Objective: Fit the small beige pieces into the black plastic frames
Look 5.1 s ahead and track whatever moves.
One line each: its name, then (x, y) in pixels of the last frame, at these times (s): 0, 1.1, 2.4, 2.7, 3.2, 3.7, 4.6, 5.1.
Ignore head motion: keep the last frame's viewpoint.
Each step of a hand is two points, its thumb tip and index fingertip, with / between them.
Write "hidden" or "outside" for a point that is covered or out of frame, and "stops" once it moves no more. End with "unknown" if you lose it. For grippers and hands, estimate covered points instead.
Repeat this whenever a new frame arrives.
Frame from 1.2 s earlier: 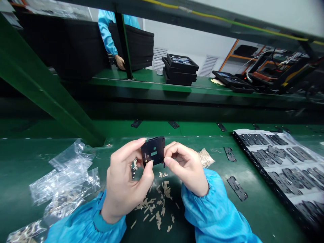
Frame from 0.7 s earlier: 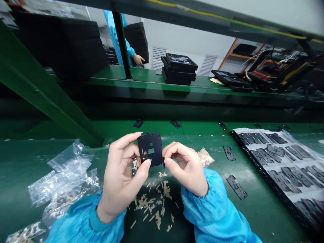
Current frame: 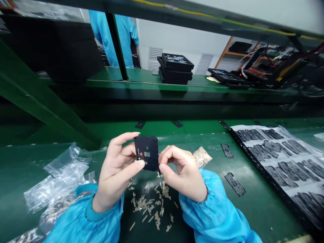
black plastic frame: (147, 153) (148, 153) (140, 153) (154, 130) (172, 126) (165, 136) stops
black plastic frame: (141, 124) (141, 124) (141, 124) (139, 124) (136, 123) (135, 122) (121, 127) (132, 134)
left hand: (142, 160)/(131, 133) (151, 157)/(148, 137) (149, 162)/(130, 141) (140, 145)/(118, 124) (127, 139)/(127, 129) (132, 133)/(131, 124) (121, 134)/(125, 132) (130, 143)/(138, 137)
right hand: (162, 166)/(165, 171) (158, 163)/(161, 169) (159, 161)/(166, 170) (164, 136)/(166, 141) (157, 125)/(160, 122) (146, 125)/(143, 129) (135, 162)/(134, 161) (141, 156)/(145, 154)

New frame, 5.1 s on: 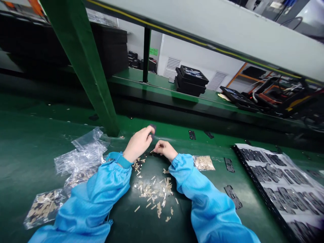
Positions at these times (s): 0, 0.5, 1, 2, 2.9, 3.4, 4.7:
black plastic frame: (152, 130) (154, 143) (168, 134) (170, 135) (171, 137) (176, 143) (174, 136)
small beige piece: (152, 151) (155, 150) (170, 140) (171, 141) (169, 145) (172, 153) (175, 147)
left hand: (150, 136)/(156, 133) (154, 150)/(153, 153) (167, 142)/(168, 144) (166, 144)/(168, 147) (165, 145)/(165, 150) (170, 149)/(168, 156) (169, 147)/(173, 149)
right hand: (153, 151)/(156, 150) (156, 149)/(160, 149) (172, 140)/(174, 143) (176, 145)/(173, 147) (177, 150)/(175, 155) (179, 155)/(174, 157) (181, 147)/(181, 152)

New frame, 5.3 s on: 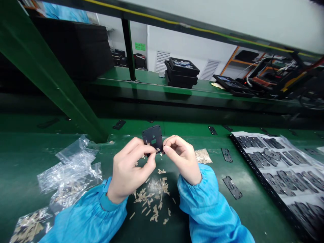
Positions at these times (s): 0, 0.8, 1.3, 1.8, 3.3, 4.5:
black plastic frame: (153, 140) (154, 140) (155, 142) (157, 143) (154, 144) (180, 119)
small beige piece: (158, 150) (156, 149) (154, 152) (155, 153) (154, 153) (142, 137)
left hand: (151, 151)/(155, 154) (151, 153)/(154, 155) (151, 152)/(153, 155) (152, 153)/(152, 155) (153, 154)/(153, 158) (139, 138)/(140, 144)
right hand: (164, 147)/(166, 151) (166, 149)/(168, 153) (166, 154)/(169, 159) (163, 154)/(167, 158) (157, 167)/(163, 159) (171, 121)/(174, 118)

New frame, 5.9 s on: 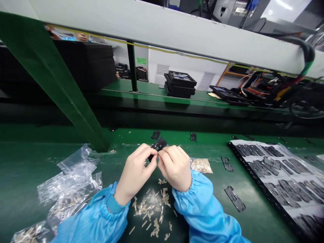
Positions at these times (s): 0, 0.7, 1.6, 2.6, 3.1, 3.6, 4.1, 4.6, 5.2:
black plastic frame: (158, 146) (159, 147) (159, 149) (159, 146) (151, 147) (153, 149) stops
small beige piece: (157, 155) (158, 155) (157, 158) (164, 156) hidden hidden hidden hidden hidden
left hand: (155, 156)/(158, 159) (154, 157)/(158, 159) (153, 158)/(154, 163) (153, 152)/(159, 152) (152, 157)/(153, 152) (151, 159)/(155, 155) (153, 160)/(156, 155) (152, 160)/(154, 154) (152, 158)/(153, 154)
right hand: (160, 155)/(158, 156) (159, 157)/(157, 157) (163, 158)/(159, 160) (169, 156)/(167, 158) (164, 157)/(165, 162) (163, 159)/(164, 164) (163, 159)/(164, 163) (164, 159)/(165, 163) (164, 161)/(166, 166)

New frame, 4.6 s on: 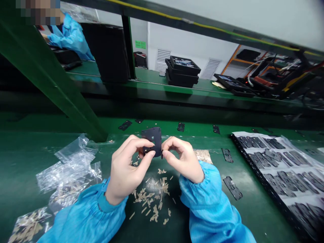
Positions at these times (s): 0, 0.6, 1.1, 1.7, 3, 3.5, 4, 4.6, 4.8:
black plastic frame: (152, 142) (152, 142) (153, 145) (156, 146) (151, 143) (148, 144) (146, 147) (147, 149) (150, 153)
left hand: (151, 152)/(153, 146) (151, 150)/(152, 146) (151, 151)/(147, 146) (157, 151)/(152, 145) (152, 150)/(144, 143) (150, 153)/(144, 148) (150, 157)/(146, 153) (151, 157)/(153, 161) (153, 159)/(161, 166)
right hand: (164, 151)/(165, 155) (164, 154)/(166, 158) (163, 158)/(165, 161) (163, 158)/(167, 162) (156, 162)/(159, 157) (163, 160)/(163, 167) (161, 158)/(164, 165) (159, 154)/(162, 157) (160, 153)/(162, 157)

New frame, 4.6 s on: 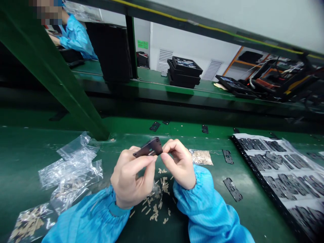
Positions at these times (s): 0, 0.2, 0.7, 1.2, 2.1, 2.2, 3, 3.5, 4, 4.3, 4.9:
black plastic frame: (149, 148) (153, 152) (154, 153) (148, 142) (151, 144) (151, 144) (154, 143) hidden hidden hidden (195, 127)
black plastic frame: (155, 126) (155, 126) (155, 126) (155, 126) (155, 126) (155, 126) (155, 126) (155, 126) (155, 126) (163, 125) (162, 126)
black plastic frame: (166, 122) (166, 122) (166, 122) (166, 122) (166, 122) (166, 122) (166, 122) (166, 122) (177, 124) (180, 125) (202, 146)
left hand: (154, 156)/(156, 160) (156, 158)/(163, 165) (158, 156)/(163, 164) (151, 154)/(148, 149) (152, 152)/(146, 146) (153, 152)/(148, 147) (154, 149)/(147, 144) (150, 138)/(140, 126) (136, 138)/(134, 133) (166, 133)/(167, 133) (166, 121)/(163, 118)
right hand: (162, 154)/(164, 156) (163, 152)/(165, 156) (162, 152)/(164, 156) (166, 151)/(163, 154) (163, 156)/(165, 161) (161, 156)/(166, 161) (158, 165)/(166, 160) (161, 134)/(162, 135) (176, 126)/(179, 124) (177, 127)/(180, 125) (196, 141)/(196, 141)

